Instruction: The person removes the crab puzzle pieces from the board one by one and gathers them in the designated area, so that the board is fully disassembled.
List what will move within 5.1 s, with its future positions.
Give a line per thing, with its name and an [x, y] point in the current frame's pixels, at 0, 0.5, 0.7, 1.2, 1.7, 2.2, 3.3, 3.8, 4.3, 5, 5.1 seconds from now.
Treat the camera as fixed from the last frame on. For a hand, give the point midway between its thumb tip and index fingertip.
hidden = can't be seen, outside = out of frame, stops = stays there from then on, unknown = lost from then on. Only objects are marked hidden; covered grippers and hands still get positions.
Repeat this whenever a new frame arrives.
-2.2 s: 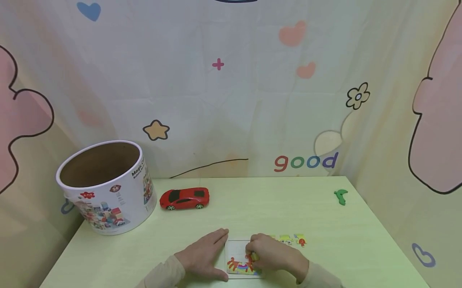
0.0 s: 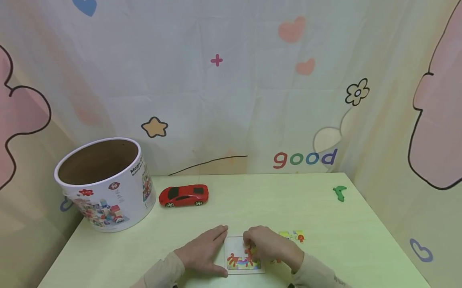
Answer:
yellow and red crab claw puzzle piece: [252, 252] [252, 252] [252, 252] [250, 251] [250, 250] [250, 249] [263, 243] [273, 240] [283, 242] [294, 245] [295, 245]
right hand: [250, 247] [251, 244] [251, 245] [249, 245] [250, 246] [252, 246] [261, 238] [269, 237] [278, 239] [287, 239] [288, 238]

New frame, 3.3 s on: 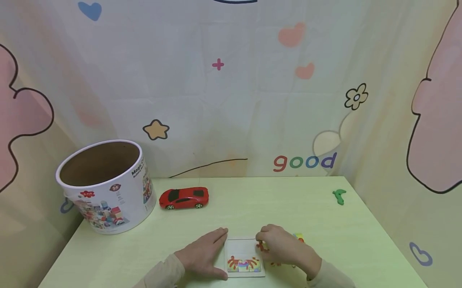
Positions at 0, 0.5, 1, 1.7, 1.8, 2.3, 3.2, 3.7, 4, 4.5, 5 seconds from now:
yellow and red crab claw puzzle piece: [263, 246] [273, 243] [283, 245] [294, 248] [295, 248] [300, 249] [305, 252] [311, 254] [310, 256] [308, 257] [307, 258]
right hand: [261, 241] [269, 240] [278, 241] [287, 241] [288, 241] [292, 244] [297, 247] [302, 250] stops

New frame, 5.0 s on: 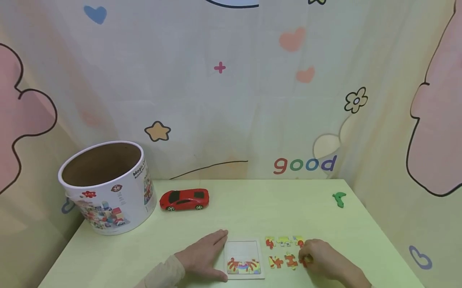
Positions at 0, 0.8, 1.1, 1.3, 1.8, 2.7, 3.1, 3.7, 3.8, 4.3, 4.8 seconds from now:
right hand: [299, 254] [275, 245] [267, 244] [263, 244] [252, 243] [243, 246] [239, 250] [238, 251] [238, 252] [238, 255] [238, 256]

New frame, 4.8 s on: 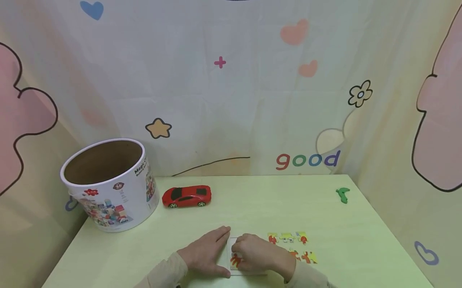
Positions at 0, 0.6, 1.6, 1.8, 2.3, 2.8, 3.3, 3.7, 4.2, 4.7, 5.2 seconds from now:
red and yellow crab legs corner puzzle piece: [236, 261] [236, 261] [236, 262] [237, 262] [236, 261] [237, 260] [237, 259] [239, 257] [243, 257] [249, 256] [256, 257]
right hand: [241, 253] [237, 256] [236, 256] [236, 257] [237, 257] [237, 256] [238, 256] [240, 254] [241, 253] [248, 251] [253, 252]

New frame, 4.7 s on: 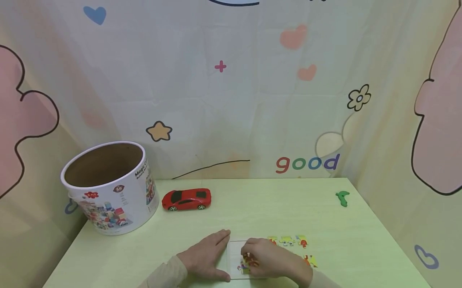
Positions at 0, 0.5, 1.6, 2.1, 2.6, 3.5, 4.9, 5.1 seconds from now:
red and yellow crab legs corner puzzle piece: [249, 259] [256, 260] [265, 264] [269, 267] [274, 270] [282, 274] [286, 279] [286, 279]
right hand: [248, 254] [253, 255] [259, 261] [261, 265] [267, 268] [275, 272] [279, 273] [279, 273]

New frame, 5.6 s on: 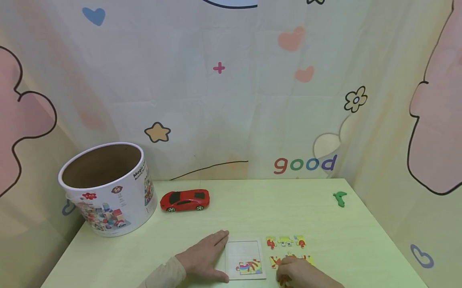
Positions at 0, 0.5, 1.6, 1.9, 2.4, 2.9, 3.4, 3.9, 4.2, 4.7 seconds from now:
right hand: [278, 277] [278, 279] [266, 265] [262, 263] [257, 258] [250, 254] [247, 253] [244, 256] [242, 257] [243, 259]

